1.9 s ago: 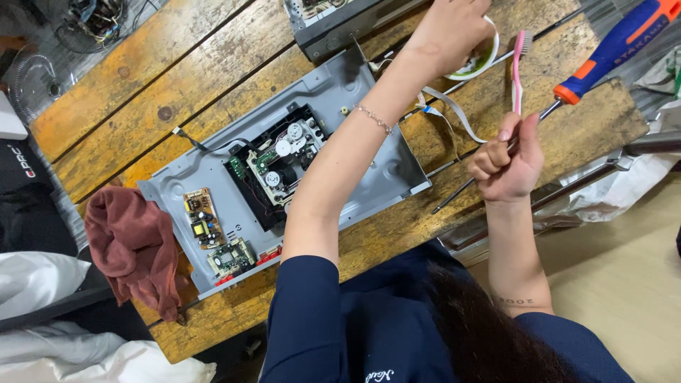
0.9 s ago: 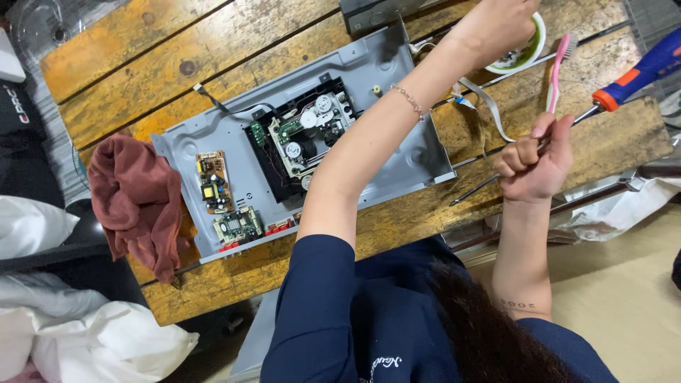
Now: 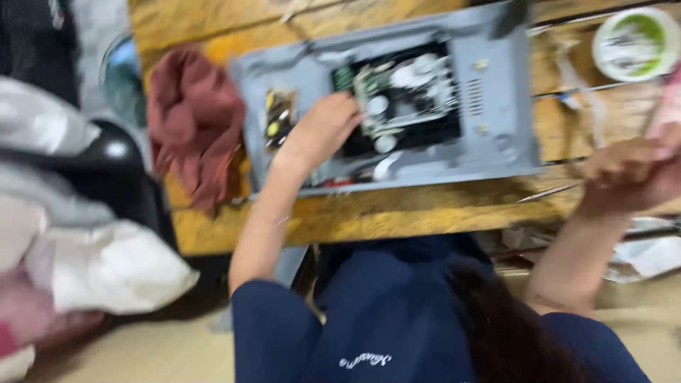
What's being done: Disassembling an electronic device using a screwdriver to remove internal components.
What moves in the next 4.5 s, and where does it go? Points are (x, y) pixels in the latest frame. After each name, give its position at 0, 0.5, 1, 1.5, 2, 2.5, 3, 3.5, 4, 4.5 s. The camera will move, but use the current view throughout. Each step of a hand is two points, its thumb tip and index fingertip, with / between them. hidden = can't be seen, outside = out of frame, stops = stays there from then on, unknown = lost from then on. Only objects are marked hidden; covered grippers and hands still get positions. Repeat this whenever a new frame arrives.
blue and orange screwdriver: (644, 149) (569, 140) (561, 125) (560, 125) (558, 125) (555, 120) (615, 40) (436, 59) (417, 91) (406, 92)
left hand: (362, 117)/(356, 115) (388, 142)/(382, 140) (375, 148)/(368, 144) (377, 146)/(368, 142) (376, 144)/(371, 142) (373, 141)/(373, 141) (378, 139)/(379, 138) (377, 145)/(379, 144) (375, 144)/(379, 140) (377, 142)/(380, 138)
right hand: (679, 153)/(658, 175) (591, 133)/(552, 154) (584, 117)/(541, 145) (585, 115)/(540, 144) (584, 118)/(538, 141) (582, 112)/(534, 138) (592, 78)/(511, 127) (432, 75)/(394, 104) (402, 111)/(377, 119) (393, 113)/(366, 112)

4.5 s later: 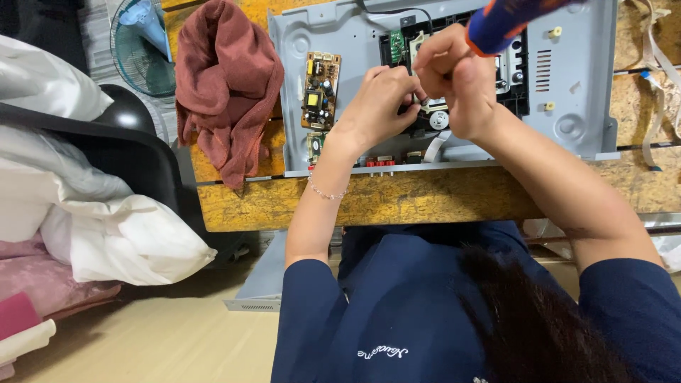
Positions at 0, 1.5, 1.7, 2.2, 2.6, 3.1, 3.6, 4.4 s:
blue and orange screwdriver: (482, 38) (479, 34) (498, 45) outside outside outside outside (664, 198)
left hand: (413, 106)/(418, 101) (421, 106)/(424, 88) (421, 112)/(414, 99) (431, 97)/(431, 90) (658, 32)/outside outside outside (411, 22)/(415, 11)
right hand: (465, 63)/(421, 64) (451, 73)/(443, 49) (446, 83)/(470, 68) outside outside outside outside outside

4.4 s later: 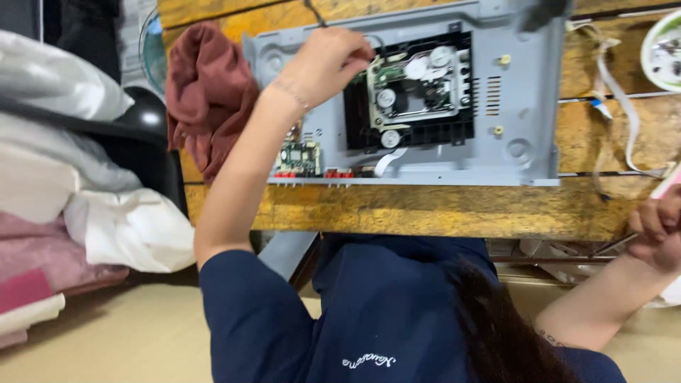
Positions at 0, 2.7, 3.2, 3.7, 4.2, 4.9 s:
blue and orange screwdriver: (633, 237) hidden (432, 61) outside outside outside
left hand: (360, 63)/(364, 54) (385, 70)/(385, 70) (391, 71)/(394, 68) (390, 66)/(395, 64) (399, 62)/(398, 57) (401, 60)/(399, 53)

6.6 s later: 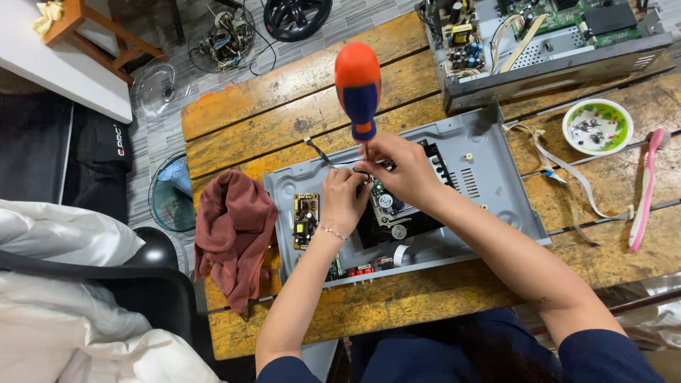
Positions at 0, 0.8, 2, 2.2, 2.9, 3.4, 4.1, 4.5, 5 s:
blue and orange screwdriver: (364, 132) (373, 121) (372, 105) (369, 124) (362, 182) (367, 182) (368, 174) (365, 181) (361, 185)
left hand: (370, 186)/(367, 182) (368, 187)/(365, 183) (367, 180)/(367, 177) (366, 185)/(366, 181) (322, 174)/(320, 177) (340, 184)/(335, 185) (347, 192)/(343, 184) (350, 193)/(344, 178) (354, 196)/(354, 179)
right hand: (357, 163)/(359, 151) (358, 161)/(347, 147) (370, 157)/(353, 141) (365, 162)/(361, 154) (352, 173)/(358, 168) (365, 175)/(361, 172) (377, 162)/(371, 162) (359, 170)/(370, 169) (353, 174)/(358, 171)

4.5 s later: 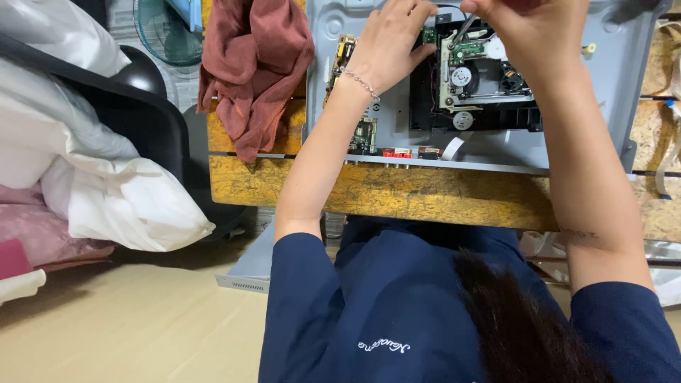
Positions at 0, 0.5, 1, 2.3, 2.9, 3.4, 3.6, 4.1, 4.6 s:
blue and orange screwdriver: (468, 22) (468, 23) (476, 10) outside outside outside outside outside outside
left hand: (426, 43)/(432, 13) (430, 49)/(444, 19) (427, 48)/(443, 33) outside outside outside outside outside (437, 36)/(439, 27)
right hand: outside/(486, 3) outside outside outside outside outside outside outside outside

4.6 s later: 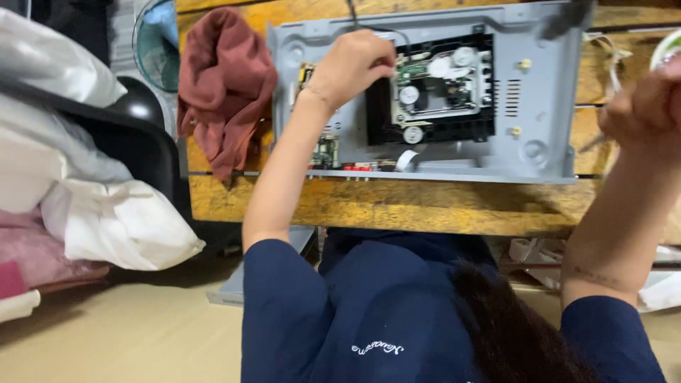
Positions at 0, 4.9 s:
blue and orange screwdriver: (649, 106) (416, 26)
left hand: (389, 70)/(389, 63) (403, 63)/(401, 58)
right hand: outside/(673, 89) (423, 6)/(410, 7)

